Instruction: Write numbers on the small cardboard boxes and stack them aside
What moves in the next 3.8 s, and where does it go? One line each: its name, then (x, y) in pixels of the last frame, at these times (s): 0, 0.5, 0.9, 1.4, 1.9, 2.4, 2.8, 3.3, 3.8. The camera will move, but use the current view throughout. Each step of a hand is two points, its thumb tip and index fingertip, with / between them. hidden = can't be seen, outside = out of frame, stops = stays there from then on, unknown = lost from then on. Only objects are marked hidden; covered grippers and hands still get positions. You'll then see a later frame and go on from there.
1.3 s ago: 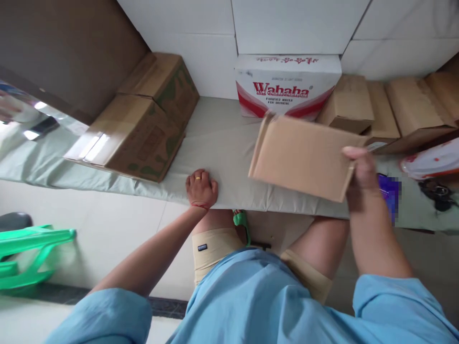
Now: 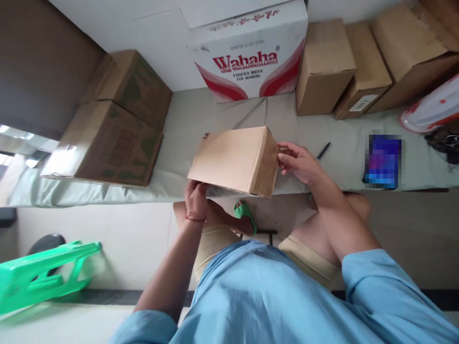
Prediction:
small brown cardboard box: (235, 161) (253, 175) (249, 177) (247, 188) (244, 180) (242, 177) (253, 169) (258, 177) (241, 184)
left hand: (203, 181)/(203, 183) (218, 201)/(215, 192) (216, 212)/(209, 205) (186, 208)/(194, 202) (192, 209)/(198, 192) (217, 210)/(201, 191) (244, 224)/(245, 212) (245, 224)/(268, 208) (208, 180)/(193, 171)
right hand: (277, 157)/(273, 148) (296, 154)/(292, 139) (293, 156)/(281, 151) (291, 162)/(279, 151) (290, 177)/(282, 152) (286, 161)/(280, 151) (306, 143)/(297, 151) (310, 134)/(288, 140) (300, 183)/(281, 152)

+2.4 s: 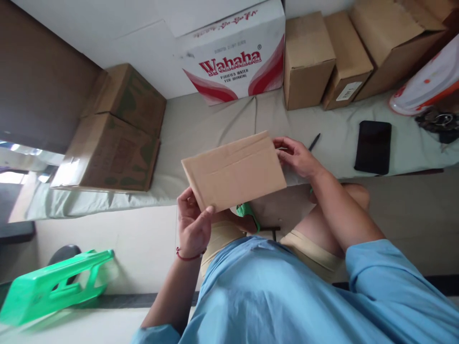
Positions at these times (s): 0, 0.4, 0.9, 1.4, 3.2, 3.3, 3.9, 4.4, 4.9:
small brown cardboard box: (235, 172) (242, 163) (247, 170) (233, 178) (259, 150) stops
black and white pen: (313, 143) (313, 143) (313, 143) (313, 143) (372, 81) (350, 72) (236, 116) (237, 120) (241, 118)
left hand: (211, 205)/(195, 188) (236, 216)/(231, 202) (235, 215)/(248, 195) (198, 176)/(184, 169) (262, 177)/(261, 157) stops
right hand: (274, 153)/(270, 144) (292, 133)/(286, 143) (296, 125)/(278, 133) (288, 173)/(271, 145) (340, 81)/(358, 81) (303, 74)/(321, 76) (215, 121)/(222, 127) (214, 128)/(221, 133) (218, 123)/(225, 129)

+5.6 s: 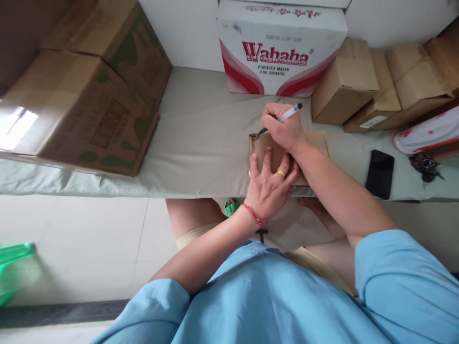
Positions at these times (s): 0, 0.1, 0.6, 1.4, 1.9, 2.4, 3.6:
black and white pen: (280, 118) (280, 119) (284, 118) (327, 150) stops
black smartphone: (380, 174) (380, 174) (380, 174) (380, 170) (373, 173) (335, 173) (376, 172)
left hand: (290, 185)/(299, 164) (290, 185)/(299, 164) (290, 185)/(299, 165) (220, 177)/(222, 185) (228, 171)/(227, 176) stops
right hand: (261, 118)/(266, 125) (261, 118)/(267, 125) (261, 109)/(266, 117) (368, 174)/(397, 168) (357, 178)/(390, 184) (316, 190)/(349, 173) (359, 176)/(384, 177)

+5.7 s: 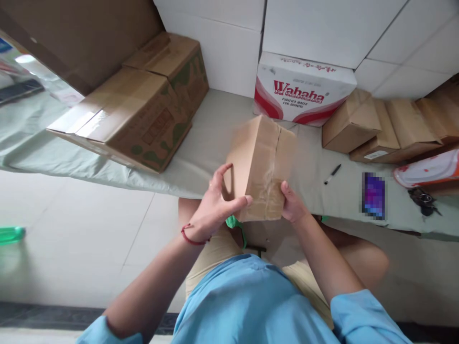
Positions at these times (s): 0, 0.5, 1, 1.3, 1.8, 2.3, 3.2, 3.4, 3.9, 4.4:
small brown cardboard box: (260, 169) (207, 64) (201, 83) stops
small brown cardboard box: (350, 121) (350, 121) (350, 121) (350, 121) (350, 120) (360, 182) (265, 228) (266, 225) (301, 219) (286, 196)
right hand: (281, 178)/(258, 175) (344, 218)/(320, 206) (332, 229)/(314, 217) (345, 192)/(353, 182) (345, 120)/(373, 119) (403, 215)/(392, 200) (327, 268)/(303, 223) (331, 261)/(308, 228) (356, 227)/(341, 222) (344, 235)/(340, 211)

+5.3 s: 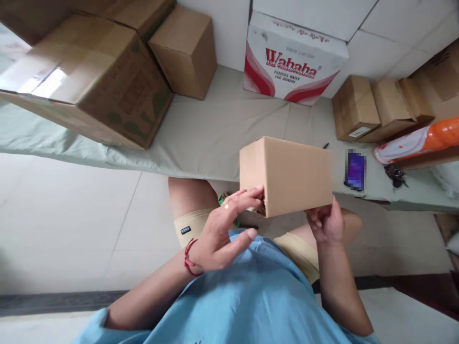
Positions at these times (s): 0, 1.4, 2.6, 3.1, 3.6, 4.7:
small brown cardboard box: (287, 176) (281, 178) (276, 186) (295, 160) stops
black and white pen: (326, 146) (326, 146) (326, 146) (322, 143) hidden (315, 107)
left hand: (254, 232)/(263, 203) (199, 203)/(211, 171) (267, 205)/(269, 188) (292, 206)/(289, 160) (292, 203)/(285, 162) (289, 205)/(281, 164)
right hand: (330, 194)/(316, 208) (327, 208)/(330, 191) unknown

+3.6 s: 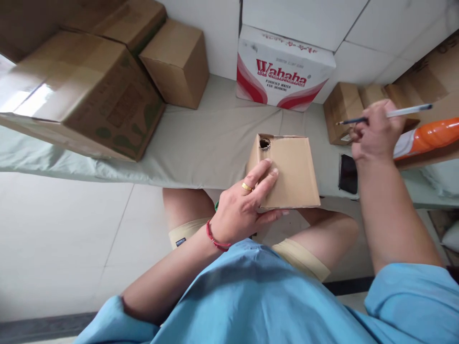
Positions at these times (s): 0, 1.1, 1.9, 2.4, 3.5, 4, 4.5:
black and white pen: hidden (303, 132) hidden (297, 133) (370, 130) (328, 149) (313, 155)
left hand: (287, 214)/(279, 173) (285, 215)/(274, 174) (285, 217)/(273, 175) (284, 217)/(273, 175) (285, 216)/(273, 174) (267, 217)/(247, 176) (263, 212)/(244, 165)

